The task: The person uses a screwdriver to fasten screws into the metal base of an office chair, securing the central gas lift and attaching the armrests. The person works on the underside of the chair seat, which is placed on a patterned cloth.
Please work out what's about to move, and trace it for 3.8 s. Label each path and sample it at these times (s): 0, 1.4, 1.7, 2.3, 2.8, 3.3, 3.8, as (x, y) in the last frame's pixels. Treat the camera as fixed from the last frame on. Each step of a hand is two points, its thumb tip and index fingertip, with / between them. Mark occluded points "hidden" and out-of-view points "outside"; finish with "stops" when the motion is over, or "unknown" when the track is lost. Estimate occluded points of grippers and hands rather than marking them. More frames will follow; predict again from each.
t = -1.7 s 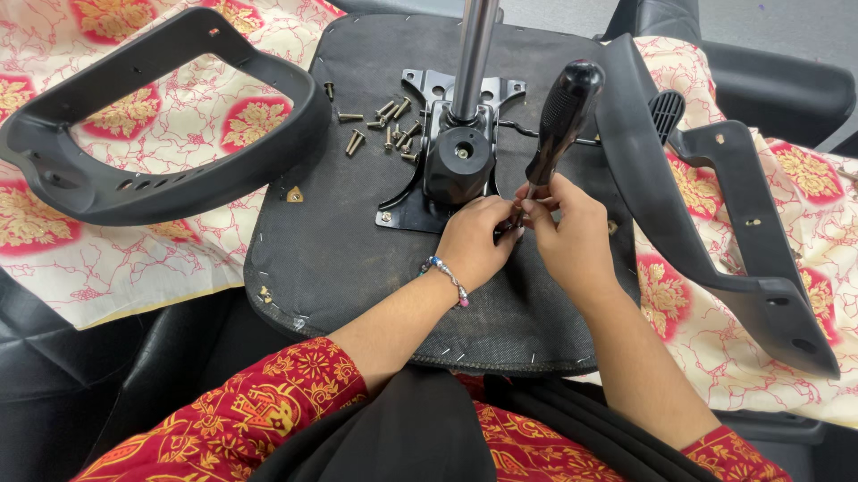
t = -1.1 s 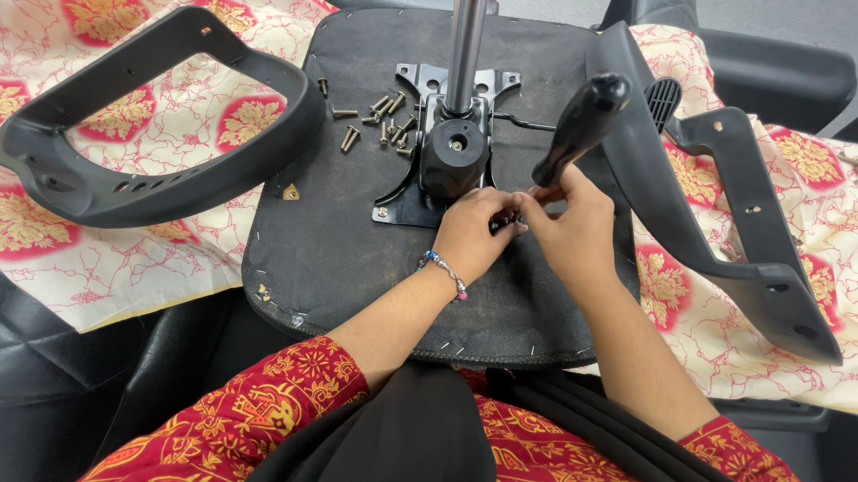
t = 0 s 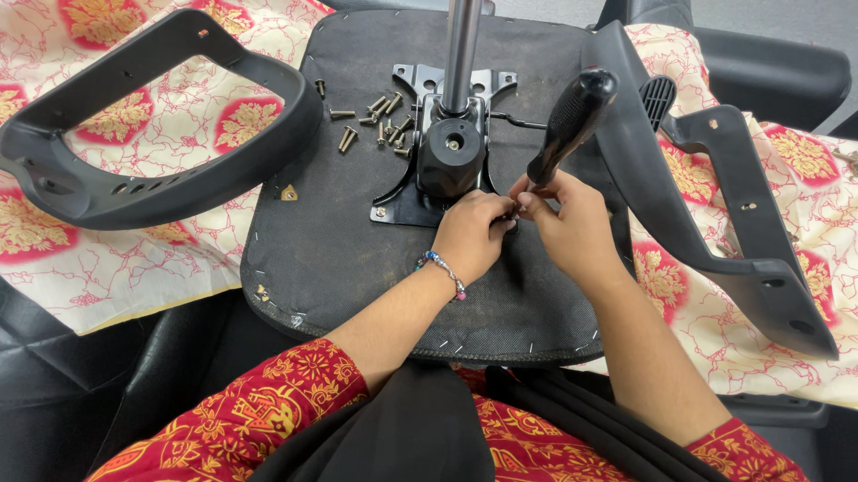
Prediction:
black-handled screwdriver: (552, 151) (555, 151) (544, 161) (552, 148) (566, 160) (542, 154) (527, 155)
left hand: (508, 220)/(513, 212) (513, 220)/(512, 208) (517, 224)/(513, 205) (520, 228)/(511, 207) (516, 225)/(514, 209) (514, 223)/(514, 211) (520, 233)/(513, 207)

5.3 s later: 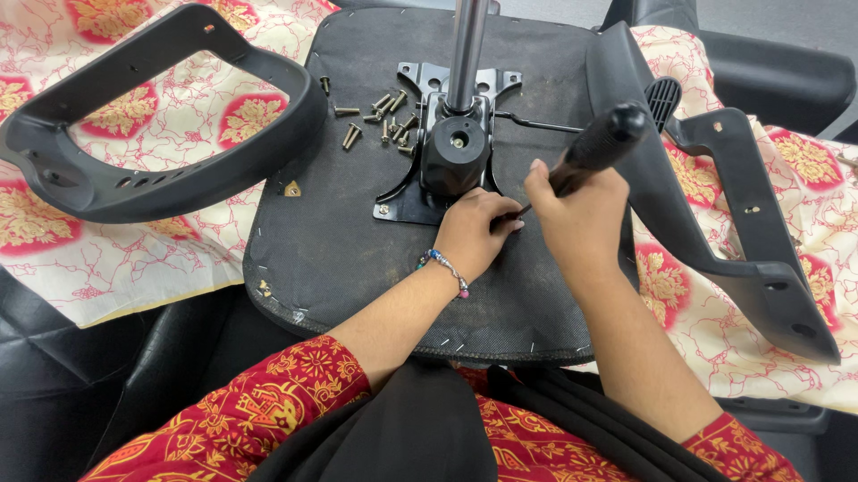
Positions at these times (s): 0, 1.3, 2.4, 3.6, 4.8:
black-handled screwdriver: (574, 166) (566, 155) (568, 152) (563, 149) (572, 154)
right hand: (534, 166)/(552, 181) (544, 183)/(530, 162) (533, 162)/(568, 143) (542, 174)/(543, 149) (532, 165)/(573, 137)

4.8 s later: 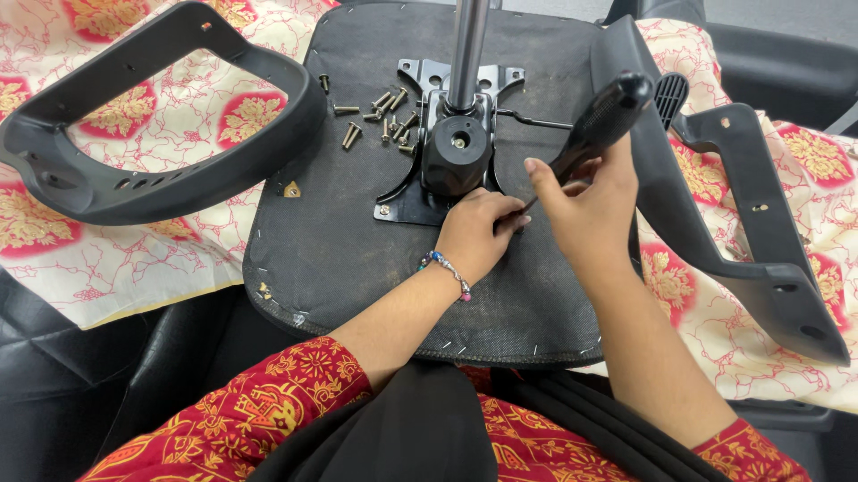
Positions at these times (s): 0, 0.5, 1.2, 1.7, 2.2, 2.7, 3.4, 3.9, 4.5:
black-handled screwdriver: (575, 151) (556, 141) (564, 143) (552, 143) (552, 150) (556, 152) (578, 152) (555, 148) (560, 149)
right hand: (534, 163)/(576, 134) (542, 171)/(548, 141) (549, 170)/(541, 147) (520, 168)/(540, 136) (544, 180)/(553, 145) (541, 185)/(532, 150) (542, 165)/(590, 141) (541, 180)/(541, 138) (534, 175)/(538, 161)

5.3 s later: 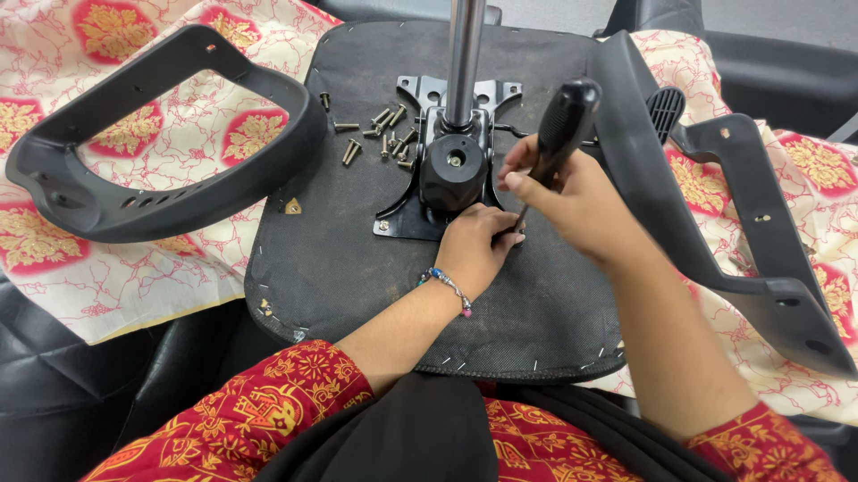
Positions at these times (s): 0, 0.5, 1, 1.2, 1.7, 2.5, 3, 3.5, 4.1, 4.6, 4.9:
black-handled screwdriver: (548, 158) (533, 161) (544, 169) (553, 189) (616, 231) (574, 192) (559, 180) (532, 200) (549, 194) (541, 191) (544, 166)
left hand: (520, 235)/(517, 224) (521, 237)/(515, 224) (516, 238)/(513, 219) (512, 241)/(514, 224) (515, 236)/(515, 225) (514, 239)/(513, 224) (515, 241)/(516, 219) (502, 236)/(509, 214) (514, 238)/(509, 223) stops
right hand: (510, 182)/(510, 168) (520, 209)/(508, 203) (520, 196)/(521, 186) (520, 202)/(528, 196) (564, 220)/(571, 212) (534, 199)/(544, 194) (524, 192)/(532, 187) (499, 209)/(511, 202) (513, 202)/(525, 195) (504, 201)/(516, 198) (534, 178)/(518, 174)

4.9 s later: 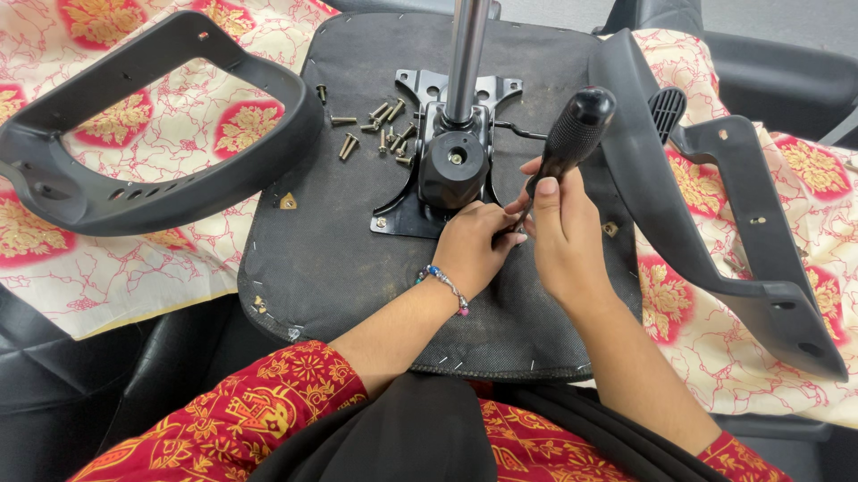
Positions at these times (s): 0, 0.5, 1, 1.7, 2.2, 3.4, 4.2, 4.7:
black-handled screwdriver: (555, 163) (550, 160) (543, 171) (517, 199) (536, 181) (542, 175) (552, 167) (551, 173)
right hand: (544, 176)/(527, 171) (524, 176)/(535, 173) (505, 189)/(510, 181) (481, 231)/(496, 227) (492, 185)/(508, 206) (500, 228)/(487, 225) (508, 156)/(510, 172) (521, 152)/(524, 165)

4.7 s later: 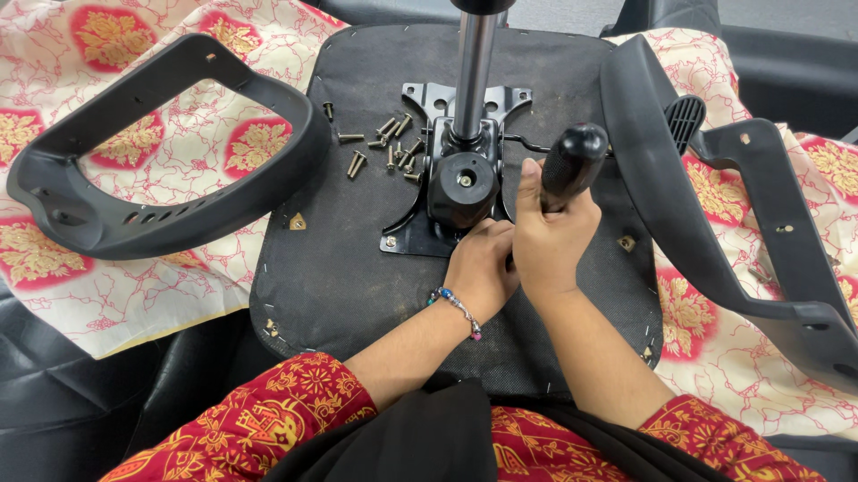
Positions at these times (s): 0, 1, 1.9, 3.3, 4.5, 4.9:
black-handled screwdriver: (558, 187) (677, 251) (626, 302) (622, 292) (631, 288) (557, 279)
left hand: (518, 255)/(523, 240) (527, 253)/(516, 249) (534, 252)/(521, 251) (428, 210)/(433, 221) (404, 178)/(399, 173) (401, 173)/(392, 173)
right hand: (527, 167)/(531, 179) (669, 222)/(614, 224) (593, 260)/(605, 251) (591, 259)/(589, 247) (594, 261)/(598, 244) (542, 273)/(549, 252)

